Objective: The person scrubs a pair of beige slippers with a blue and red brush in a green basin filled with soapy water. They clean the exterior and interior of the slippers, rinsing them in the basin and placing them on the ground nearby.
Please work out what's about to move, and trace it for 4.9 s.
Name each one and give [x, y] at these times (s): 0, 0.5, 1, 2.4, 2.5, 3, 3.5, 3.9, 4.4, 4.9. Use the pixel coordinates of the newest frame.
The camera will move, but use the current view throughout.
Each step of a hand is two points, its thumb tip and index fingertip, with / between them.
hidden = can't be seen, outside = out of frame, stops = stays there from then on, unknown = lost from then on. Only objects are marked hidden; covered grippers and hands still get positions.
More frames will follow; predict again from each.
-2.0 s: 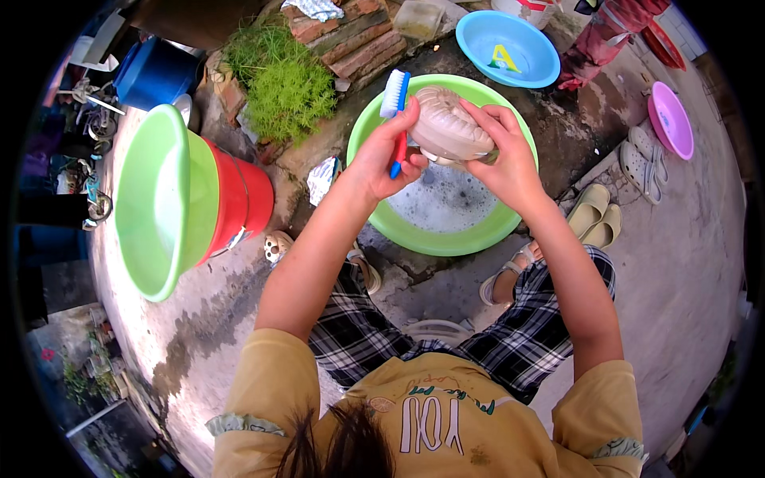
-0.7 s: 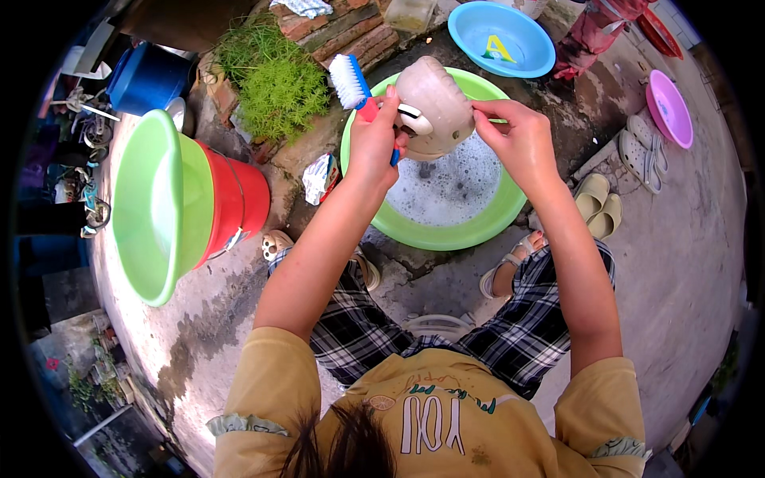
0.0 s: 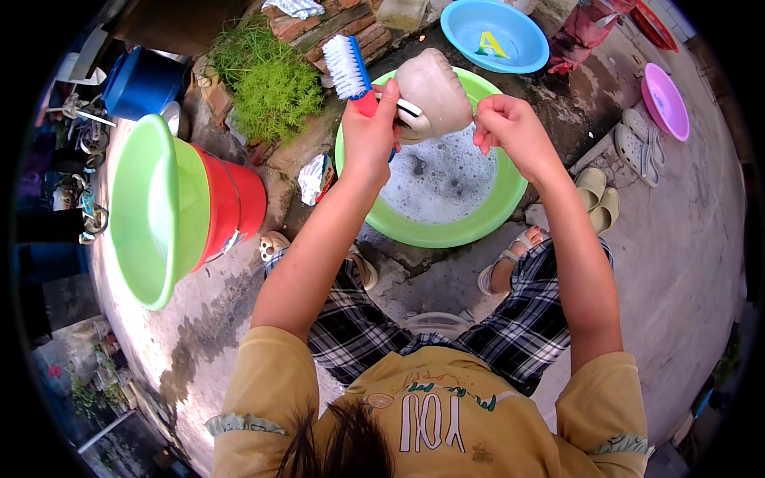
beige clog slipper with cartoon face: [432, 97] [421, 87] [413, 92] [412, 98] [410, 100] [371, 134] [355, 133] [354, 134] [345, 134] [342, 135]
blue and red scrub brush: [361, 96] [348, 92] [341, 96] [345, 100] [343, 102] [310, 127] [309, 110] [307, 109] [299, 123] [295, 131]
pale yellow slide sandal: [588, 190] [588, 190] [588, 190] [588, 190] [588, 190] [588, 190] [588, 190] [578, 193] [581, 208] [589, 203]
pale yellow slide sandal: [605, 210] [605, 210] [605, 210] [605, 210] [605, 210] [605, 210] [605, 210] [595, 209] [596, 226] [604, 224]
left hand: [394, 81]/[391, 97] [376, 75]/[377, 91] [368, 78]/[372, 93] [368, 82]/[373, 99] [365, 85]/[369, 103] [325, 130]/[338, 132] [319, 131]/[333, 142] [318, 135]/[331, 141] [309, 138]/[322, 142] [305, 136]/[317, 145]
right hand: [477, 114]/[475, 124] [552, 96]/[556, 105] [603, 103]/[608, 115] [610, 120]/[606, 126] [608, 123]/[603, 128] [586, 164]/[587, 161] [574, 183]/[571, 178] [578, 180]/[576, 177] [584, 190]/[583, 191] [574, 198]/[575, 186]

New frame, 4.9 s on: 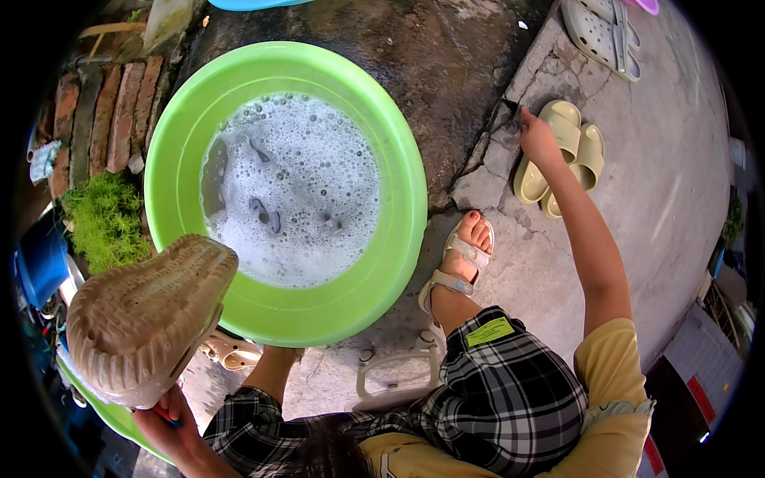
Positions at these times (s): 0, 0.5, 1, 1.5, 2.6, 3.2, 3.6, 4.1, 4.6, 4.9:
beige clog slipper with cartoon face: [147, 320] [149, 318] [146, 319] [150, 316] [193, 316] [183, 273] [148, 260] [198, 261] [169, 299] [201, 303]
blue and red scrub brush: [119, 400] [160, 409] [159, 409] [112, 386] [108, 355] [134, 350] [209, 385] [138, 348] [102, 360] [100, 344]
left hand: [127, 383]/[139, 379] [129, 380]/[139, 374] [128, 382]/[137, 374] [126, 379]/[138, 365] [130, 364]/[81, 343] [164, 372]/[106, 325] [249, 404]/[167, 360] [175, 382]/[111, 314] [129, 384]/[74, 331] [134, 369]/[80, 322]
right hand: [525, 129]/[521, 108] [518, 141]/[496, 111] [521, 149]/[513, 118] [466, 139]/[479, 129] [149, 358]/[122, 165] [85, 290]/[130, 116] [52, 271]/[114, 113] [93, 231]/[124, 140] [49, 253]/[79, 204] [100, 278]/[129, 213]

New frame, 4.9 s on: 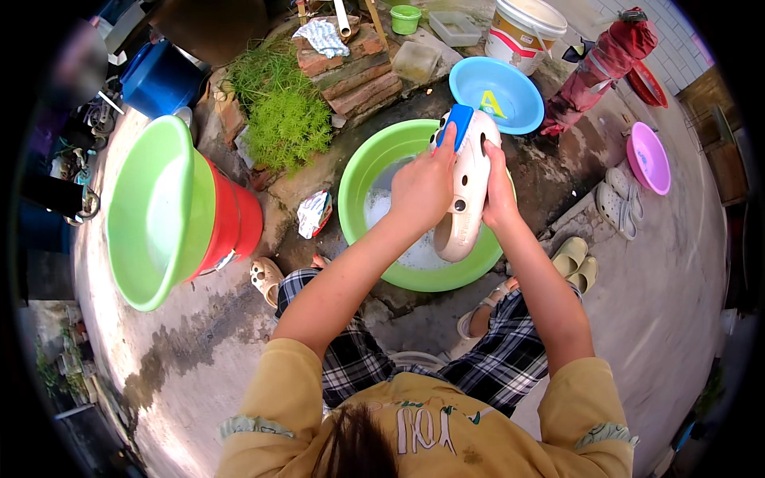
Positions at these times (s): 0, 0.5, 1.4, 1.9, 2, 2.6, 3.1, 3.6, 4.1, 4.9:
blue and red scrub brush: [451, 143] [435, 128] [456, 156] [427, 127] [445, 142] [442, 127] [424, 129] [423, 127] [459, 176] [447, 153]
left hand: [451, 162]/[448, 132] [441, 145]/[436, 114] [450, 170]/[445, 137] [433, 147]/[420, 115] [446, 163]/[439, 127] [435, 141]/[434, 115] [425, 135]/[420, 119] [425, 146]/[414, 111] [469, 198]/[448, 166] [458, 170]/[435, 133]
right hand: [488, 142]/[465, 141] [469, 152]/[474, 132] [471, 168]/[481, 134] [470, 171]/[479, 132] [473, 170]/[482, 131] [483, 185]/[478, 134] [504, 144]/[486, 137] [475, 151]/[495, 127] [477, 162]/[504, 143] [473, 162]/[498, 144]

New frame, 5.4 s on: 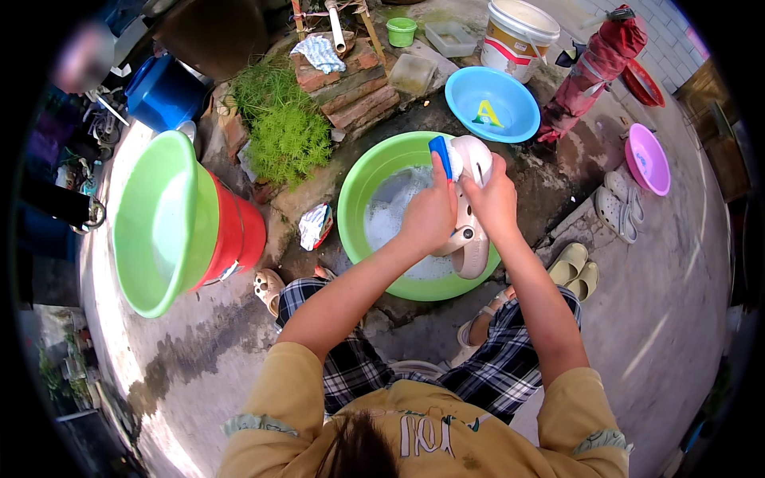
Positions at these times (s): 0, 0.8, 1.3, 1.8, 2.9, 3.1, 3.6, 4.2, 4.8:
beige clog slipper with cartoon face: [469, 206] [468, 205] [472, 199] [470, 198] [479, 182] [458, 192] [475, 168] [471, 158] [468, 168]
blue and red scrub brush: [443, 172] [440, 171] [450, 178] [444, 176] [449, 181] [421, 157] [452, 187] [440, 170] [441, 170]
left hand: [451, 187]/[426, 156] [451, 190]/[427, 157] [460, 200]/[434, 168] [451, 193]/[423, 160] [446, 182]/[430, 159] [423, 154]/[408, 139] [453, 185]/[443, 174] [445, 176]/[424, 151] [447, 191]/[433, 152]
right hand: [467, 180]/[489, 158] [468, 180]/[491, 156] [469, 180]/[493, 151] [471, 175]/[495, 148] [486, 161]/[508, 139] [470, 169]/[492, 142] [474, 163]/[504, 139] [470, 159]/[509, 131] [488, 158]/[506, 137]

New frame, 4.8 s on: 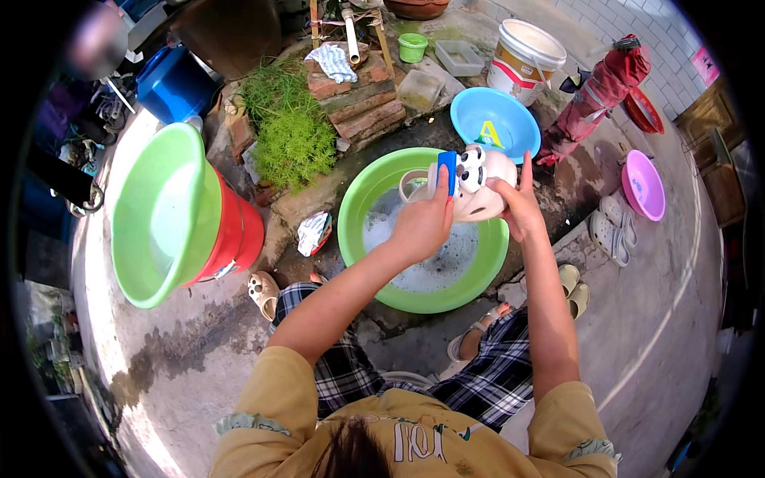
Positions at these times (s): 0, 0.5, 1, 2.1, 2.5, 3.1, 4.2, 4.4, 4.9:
beige clog slipper with cartoon face: [471, 186] [467, 175] [465, 178] [469, 181] [470, 177] [463, 187] [467, 175] [463, 178] [470, 165]
blue and red scrub brush: [446, 186] [467, 190] [456, 172] [458, 185] [460, 194] [438, 164] [467, 195] [447, 172] [467, 190]
left hand: [450, 207]/[439, 169] [466, 209]/[462, 173] [459, 191]/[448, 157] [456, 201]/[457, 170] [457, 204]/[456, 174] [441, 174]/[429, 148] [464, 209]/[463, 175] [448, 189]/[438, 160] [464, 209]/[467, 174]
right hand: [491, 178]/[509, 159] [488, 178]/[504, 164] [474, 185]/[496, 168] [473, 189]/[494, 168] [477, 189]/[498, 168] [468, 190]/[489, 169] [481, 181]/[501, 165] [476, 181]/[497, 165] [504, 171]/[517, 163]

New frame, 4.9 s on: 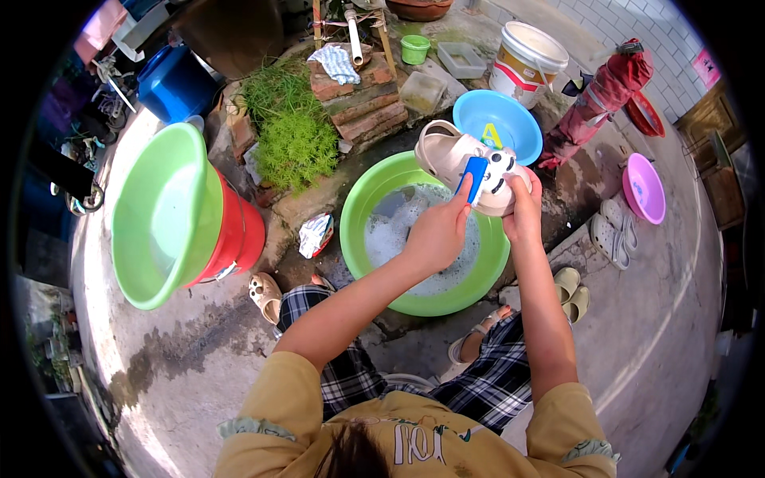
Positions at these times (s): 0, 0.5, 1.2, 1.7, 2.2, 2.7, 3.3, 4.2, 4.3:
beige clog slipper with cartoon face: [471, 167] [455, 173] [466, 169] [467, 167] [465, 169] [455, 182] [453, 193] [453, 180] [456, 184]
blue and red scrub brush: [469, 194] [466, 185] [455, 173] [454, 169] [468, 186] [429, 162] [437, 166] [464, 188] [456, 181]
left hand: [466, 212]/[469, 177] [467, 205]/[466, 170] [462, 195]/[441, 160] [451, 187]/[450, 149] [463, 204]/[466, 173] [427, 168]/[428, 147] [442, 178]/[444, 154] [451, 189]/[458, 166] [444, 185]/[449, 163]
right hand: [506, 174]/[518, 166] [482, 182]/[501, 168] [479, 185]/[504, 168] [476, 193]/[496, 168] [471, 195]/[498, 155] [463, 211]/[479, 160] [456, 217]/[468, 172] [474, 214]/[485, 164] [475, 213]/[487, 163]

